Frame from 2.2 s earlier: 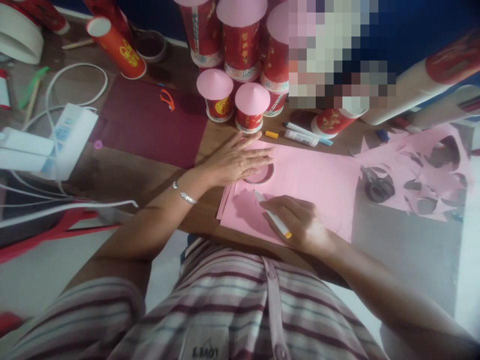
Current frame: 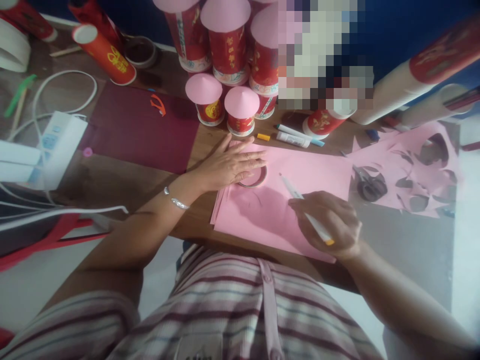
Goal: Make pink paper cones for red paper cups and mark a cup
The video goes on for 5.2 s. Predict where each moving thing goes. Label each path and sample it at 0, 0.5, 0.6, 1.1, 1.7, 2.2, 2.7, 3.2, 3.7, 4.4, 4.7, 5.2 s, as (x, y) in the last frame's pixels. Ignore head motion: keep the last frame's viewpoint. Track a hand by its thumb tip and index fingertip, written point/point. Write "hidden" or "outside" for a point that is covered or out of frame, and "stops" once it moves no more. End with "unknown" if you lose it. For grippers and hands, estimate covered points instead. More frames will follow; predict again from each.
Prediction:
white marker with yellow end: (306, 210) (326, 184) (326, 178) (335, 171) (318, 178) (297, 181) (294, 148) (299, 150) stops
yellow marker cap: (263, 137) (263, 137) (263, 137) (271, 149) (284, 167) (273, 174) (280, 143) stops
thin tape roll: (251, 173) (251, 173) (251, 173) (251, 173) hidden hidden (249, 171) (198, 150) (191, 152) stops
black-handled scissors: (367, 183) (367, 183) (367, 183) (367, 183) (367, 183) (367, 183) (367, 183) (367, 183) (355, 172) (360, 181) (369, 190) (357, 200)
left hand: (251, 173)/(268, 163) (253, 162)/(269, 152) (254, 152)/(267, 145) (261, 135)/(263, 142) (283, 165)/(282, 167) (275, 174)/(272, 175) (241, 187)/(241, 179) (202, 168)/(203, 170) (196, 168)/(197, 169) (231, 185)/(227, 173) (226, 192)/(224, 183) (222, 188)/(227, 188)
right hand: (296, 209)/(287, 199) (310, 188)/(309, 172) (313, 184)/(312, 168) (332, 170)/(329, 169) (313, 176)/(311, 176) (296, 181)/(291, 178) (304, 154)/(300, 147) (326, 181)/(321, 171) (367, 178)/(360, 179) (375, 188)/(367, 184) (378, 197)/(372, 186) (353, 207)/(357, 193)

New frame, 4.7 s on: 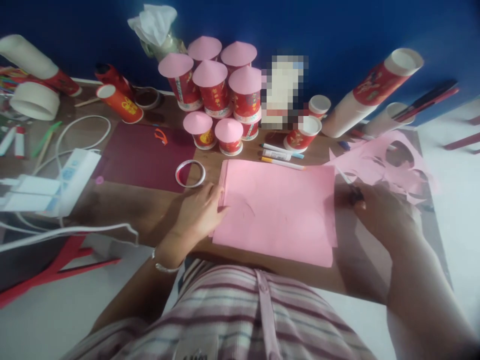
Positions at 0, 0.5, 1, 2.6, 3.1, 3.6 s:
black-handled scissors: (354, 194) (340, 203) (283, 209) (294, 251) (305, 243) (316, 235)
left hand: (223, 206)/(220, 198) (218, 202)/(222, 202) (213, 200)/(216, 205) (220, 209)/(248, 224) (240, 215)/(250, 206) (240, 209)/(246, 202)
right hand: (360, 199)/(354, 190) (335, 209)/(337, 197) (292, 214)/(287, 201) (284, 252)/(278, 254) unknown

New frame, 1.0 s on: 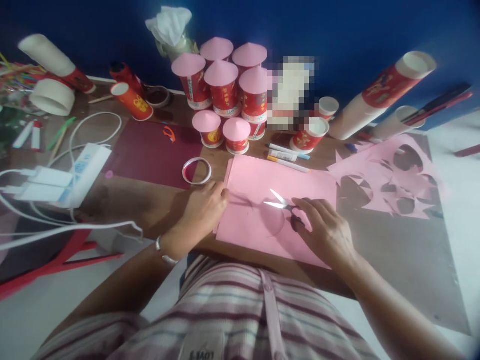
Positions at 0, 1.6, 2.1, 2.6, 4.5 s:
black-handled scissors: (289, 208) (301, 248) (312, 240) (323, 233) (312, 227)
pink paper sheet with round cutouts: (276, 210) (277, 215) (288, 208) (274, 209) hidden
left hand: (218, 198)/(220, 203) (228, 205)/(253, 221) (250, 209)/(257, 203) (245, 206)/(251, 201) unknown
right hand: (297, 214)/(292, 201) (289, 251)/(283, 252) unknown

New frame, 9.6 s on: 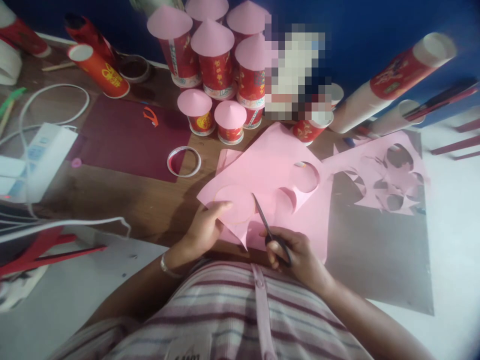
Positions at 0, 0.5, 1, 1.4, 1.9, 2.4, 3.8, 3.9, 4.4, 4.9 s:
pink paper sheet with round cutouts: (263, 182) (264, 184) (266, 186) (268, 190) (268, 193) (267, 195) (268, 204) (268, 204) (271, 207) (271, 211)

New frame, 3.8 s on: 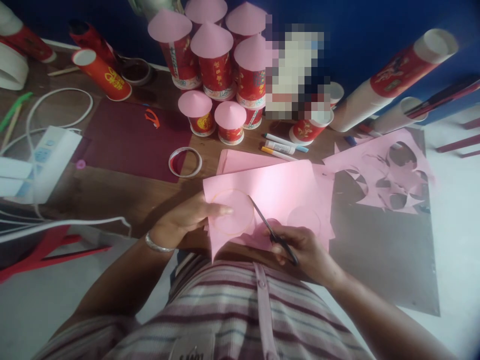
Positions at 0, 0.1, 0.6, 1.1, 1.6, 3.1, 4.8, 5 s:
pink paper sheet with round cutouts: (269, 203) (269, 203) (271, 206) (272, 210) (271, 212) (269, 216) (264, 221) (264, 220)
left hand: (233, 212)/(237, 202) (234, 211)/(238, 202) (236, 213)/(244, 202) (237, 215)/(247, 200) (236, 214)/(247, 202) (246, 204)/(245, 204) (239, 206)/(238, 194) (242, 206)/(242, 196)

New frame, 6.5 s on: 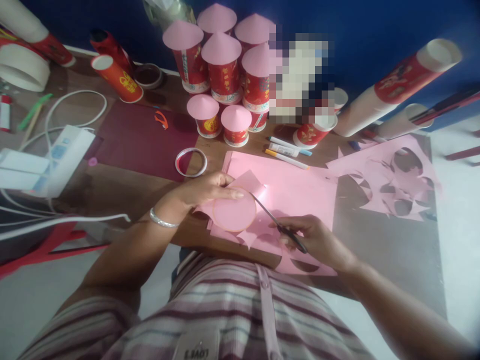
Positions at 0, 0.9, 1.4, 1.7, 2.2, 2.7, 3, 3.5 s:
black-handled scissors: (281, 227) (278, 226) (280, 227) (279, 221) (273, 212) stops
left hand: (246, 198)/(228, 200) (246, 201)/(236, 204) (243, 202)/(227, 200) (243, 203)/(233, 203) (244, 204)/(234, 204) (247, 205)/(233, 202) (247, 204)/(237, 202) (248, 202)/(241, 203)
right hand: (273, 239)/(268, 232) (270, 239)/(264, 230) (272, 235)/(265, 227) (271, 229)/(265, 222) (267, 226)/(259, 215) stops

